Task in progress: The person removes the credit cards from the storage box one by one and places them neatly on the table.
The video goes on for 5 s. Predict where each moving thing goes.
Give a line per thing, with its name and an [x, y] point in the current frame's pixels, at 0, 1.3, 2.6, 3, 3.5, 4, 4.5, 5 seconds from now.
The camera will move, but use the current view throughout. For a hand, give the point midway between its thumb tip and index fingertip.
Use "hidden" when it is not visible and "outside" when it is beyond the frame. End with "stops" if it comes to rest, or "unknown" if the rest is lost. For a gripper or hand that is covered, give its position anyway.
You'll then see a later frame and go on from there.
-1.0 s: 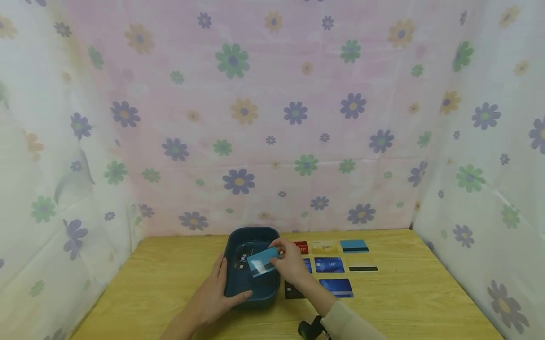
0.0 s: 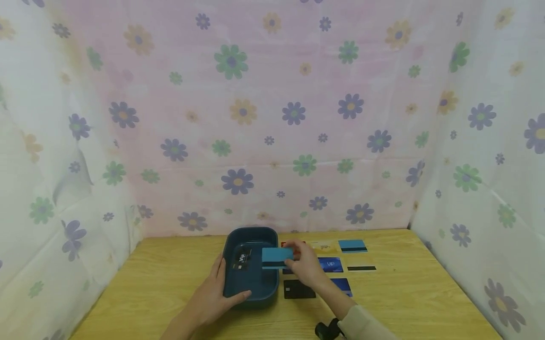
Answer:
light blue card with black stripe: [278, 258] [315, 262] [364, 271] [369, 279] [369, 283] stops
right hand: [278, 255] [316, 259] [365, 266] [370, 274] [367, 277] stops

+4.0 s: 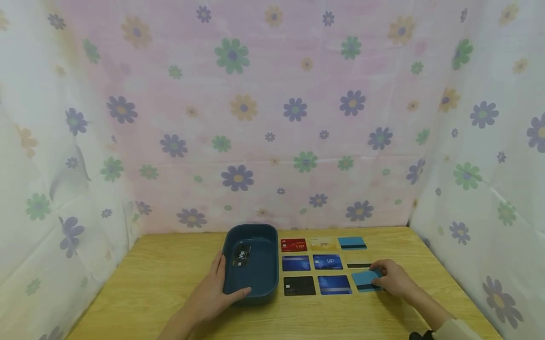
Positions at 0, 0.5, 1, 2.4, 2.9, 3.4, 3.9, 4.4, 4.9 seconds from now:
right hand: [365, 276] [365, 277] [365, 277] [330, 266] [308, 266] [291, 265] [275, 263] [260, 264] [245, 258]

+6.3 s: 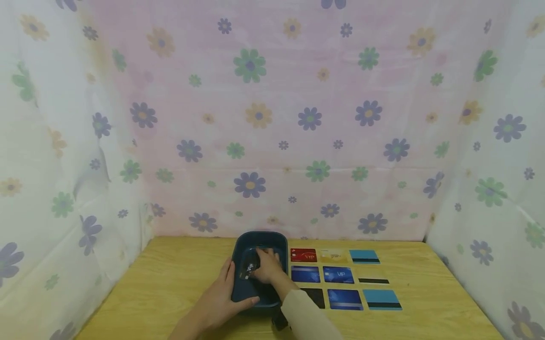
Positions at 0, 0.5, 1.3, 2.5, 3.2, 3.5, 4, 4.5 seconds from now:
black VIP card: [250, 265] [252, 271] [251, 269] [256, 271] [264, 271] [268, 270] [275, 270] [285, 271]
right hand: [248, 262] [250, 268] [246, 266] [256, 262] [265, 262] [268, 262] [275, 262] [287, 264]

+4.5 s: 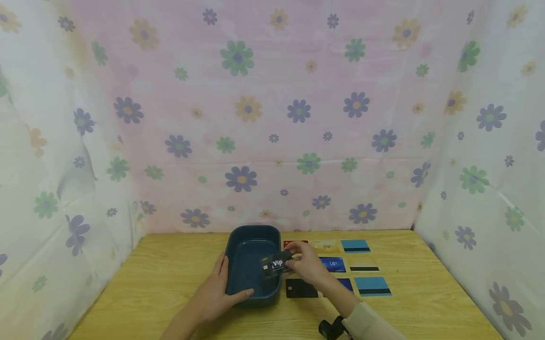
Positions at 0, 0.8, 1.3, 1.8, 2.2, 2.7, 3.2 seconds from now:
black VIP card: [278, 263] [293, 267] [303, 281] [305, 301] [306, 309] [304, 312] [305, 315]
right hand: [279, 257] [295, 263] [306, 276] [309, 295] [308, 303] [305, 308] [304, 311]

